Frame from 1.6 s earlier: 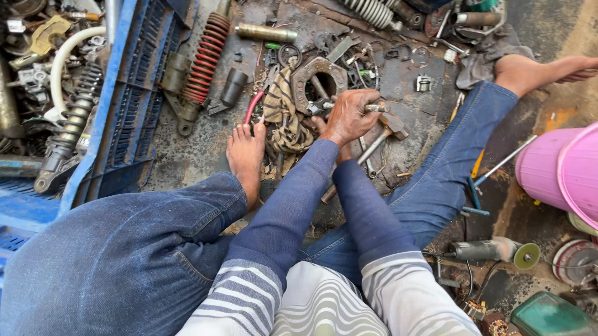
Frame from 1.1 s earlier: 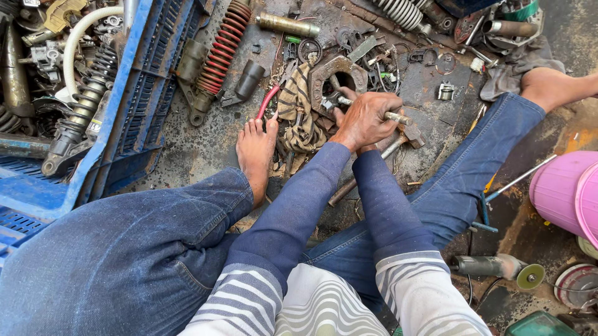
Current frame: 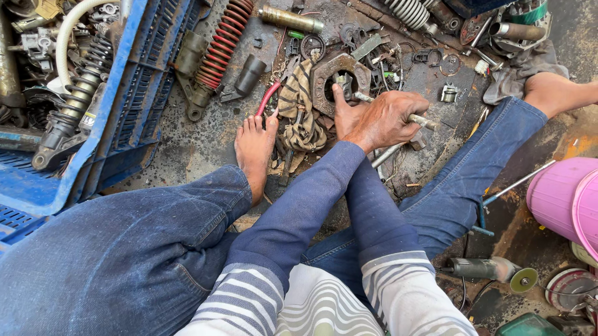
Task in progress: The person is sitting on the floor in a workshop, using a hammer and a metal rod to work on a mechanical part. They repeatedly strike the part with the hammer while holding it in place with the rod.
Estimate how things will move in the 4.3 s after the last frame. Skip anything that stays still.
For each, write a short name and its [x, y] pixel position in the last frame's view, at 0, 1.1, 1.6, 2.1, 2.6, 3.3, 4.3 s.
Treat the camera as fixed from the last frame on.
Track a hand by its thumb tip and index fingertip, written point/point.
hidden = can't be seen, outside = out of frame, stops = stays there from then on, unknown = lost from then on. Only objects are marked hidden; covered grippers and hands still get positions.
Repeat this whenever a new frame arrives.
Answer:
steel punch rod: [394, 109] [343, 64] [336, 61] [337, 63] [333, 65] [335, 66] [370, 118]
small metal mechanical part: [343, 83] hidden [365, 91] [363, 95] [361, 94] [362, 93] [353, 94]
left hand: [415, 123]/[417, 112] [368, 63]/[346, 75] [364, 56]/[341, 71] [366, 57]/[343, 71] [360, 58]/[337, 74] [363, 61]/[342, 76] [402, 117]/[382, 125]
right hand: [341, 94]/[360, 90] [347, 102]/[362, 76] [345, 99]/[353, 86] [341, 108]/[355, 86] [344, 103]/[351, 88] [342, 102]/[350, 86] [350, 98]/[353, 83]

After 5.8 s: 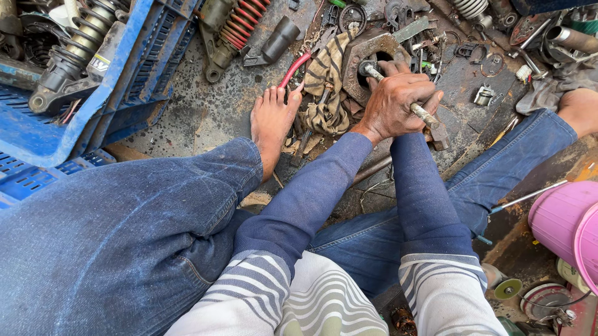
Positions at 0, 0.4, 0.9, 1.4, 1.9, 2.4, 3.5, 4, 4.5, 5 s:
steel punch rod: [402, 97] [402, 95] [397, 87] [382, 83] [371, 71] [382, 82] [398, 64] [387, 66] [388, 73] [390, 82]
rusty metal-handled hammer: [387, 161] [387, 161] [387, 161] [381, 165] [385, 157] [382, 153] [357, 170] [349, 156] [348, 143] [351, 151]
small metal mechanical part: [368, 70] [369, 70] [374, 76] [378, 81] [383, 86] stops
left hand: [439, 97]/[427, 103] [436, 92]/[423, 100] [425, 81]/[418, 85] [412, 67]/[394, 80] [396, 59]/[373, 75] [402, 70]/[380, 85] [423, 77]/[388, 76] [415, 63]/[384, 76] [419, 72]/[393, 91] [425, 79]/[394, 81]
right hand: [381, 77]/[397, 62] [380, 81]/[392, 65] [383, 79]/[384, 77] [414, 134]/[428, 139] [400, 143]/[398, 146] [393, 138]/[392, 142] [352, 152]/[353, 155] [349, 138]/[350, 145] [352, 122]/[348, 124] [356, 129]/[354, 131]

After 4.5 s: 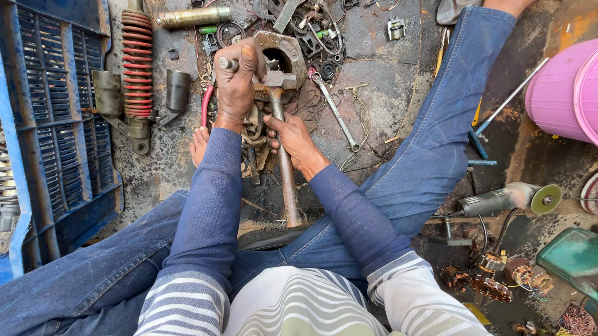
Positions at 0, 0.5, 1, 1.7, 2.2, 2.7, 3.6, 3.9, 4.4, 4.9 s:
steel punch rod: [234, 65] [242, 72] [258, 64] [241, 32] [244, 29] [241, 30] [231, 34] [237, 49] [241, 77] [238, 79]
rusty metal-handled hammer: [281, 135] [290, 141] [353, 147] [343, 145] [320, 124] [302, 133] [306, 137] stops
left hand: [251, 48]/[258, 74] [260, 51]/[255, 66] [271, 50]/[265, 67] [258, 20]/[251, 50] [260, 15]/[253, 48] [258, 18]/[252, 50] [252, 20]/[245, 51] [256, 34]/[250, 61] [256, 57]/[254, 76] [248, 55]/[249, 77]
right hand: [266, 118]/[266, 121] [274, 121]/[275, 124] [339, 133]/[341, 135] [330, 137]/[334, 134] [315, 108]/[318, 112] [304, 96]/[316, 86] [274, 81]/[267, 60] stops

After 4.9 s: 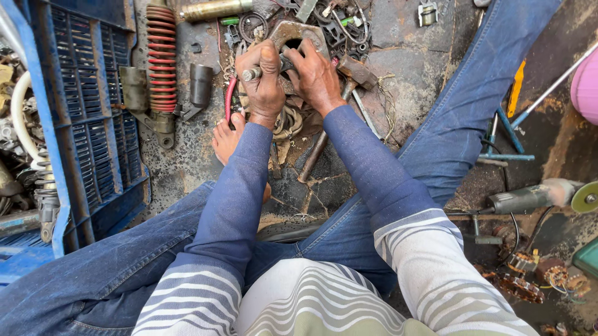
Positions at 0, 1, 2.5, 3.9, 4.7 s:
steel punch rod: [259, 72] [294, 76] [298, 69] [224, 11] [224, 40]
rusty metal-handled hammer: [327, 131] [341, 104] [360, 132] [334, 128] [330, 130]
small metal mechanical part: [285, 63] hidden [288, 66] [288, 66] [296, 76]
left hand: [269, 47]/[269, 69] [305, 52]/[297, 65] [310, 46]/[310, 66] [246, 4]/[240, 37] [237, 19]/[251, 41]
right hand: [291, 72]/[288, 51] [340, 90]/[342, 93] [379, 139]/[380, 142] [333, 100]/[334, 115] [305, 68]/[305, 65]

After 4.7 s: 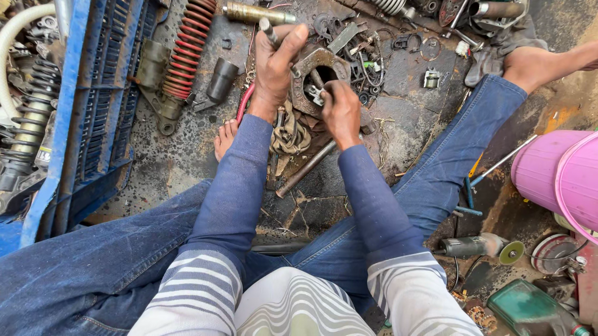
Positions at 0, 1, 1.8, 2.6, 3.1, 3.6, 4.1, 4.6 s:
steel punch rod: [278, 45] [281, 51] [273, 51] [295, 59] [310, 77] [316, 93] [329, 117] [309, 93]
left hand: [300, 31]/[301, 54] [307, 39]/[290, 64] [298, 37]/[295, 59] [326, 50]/[303, 71] [343, 72]/[314, 86] [347, 87]/[321, 95] [356, 106]/[345, 101] [338, 98]/[323, 96]
right hand: [325, 91]/[326, 88] [313, 104]/[319, 93] [315, 99]/[323, 77] [321, 102]/[319, 81] [321, 101]/[322, 84] [319, 99]/[327, 85] [323, 98]/[322, 81] [316, 96]/[319, 75]

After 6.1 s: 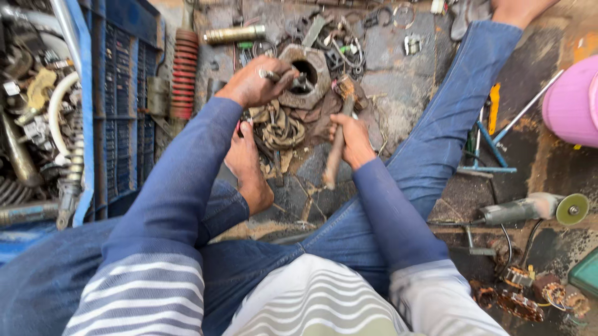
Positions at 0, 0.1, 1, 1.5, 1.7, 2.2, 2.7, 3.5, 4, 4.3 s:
steel punch rod: [278, 77] [277, 77] hidden hidden hidden [296, 65] [258, 40] [253, 32] [222, 41] [230, 64]
rusty metal-handled hammer: [340, 126] [348, 126] [307, 105] [303, 104] [300, 107] [439, 118] [371, 131] [313, 132] stops
small metal mechanical part: [301, 83] [301, 83] [301, 83] [301, 83] [301, 83] [301, 83] [301, 83] [301, 83] [378, 106] [299, 87]
left hand: [295, 75]/[289, 79] [296, 74]/[293, 76] [295, 72]/[293, 68] [298, 69]/[295, 70] [298, 69]/[295, 69] [303, 70]/[290, 76] [277, 56]/[273, 55] [277, 25]/[266, 57] [258, 43]/[243, 70] [255, 65]/[239, 91]
right hand: [331, 117]/[332, 118] [336, 121]/[340, 119] [320, 134]/[304, 83] [316, 135]/[298, 85] [317, 138]/[300, 89] [422, 142]/[409, 113] [380, 144]/[379, 117] [372, 119]/[375, 109] [372, 111]/[380, 101] [302, 93]/[304, 84]

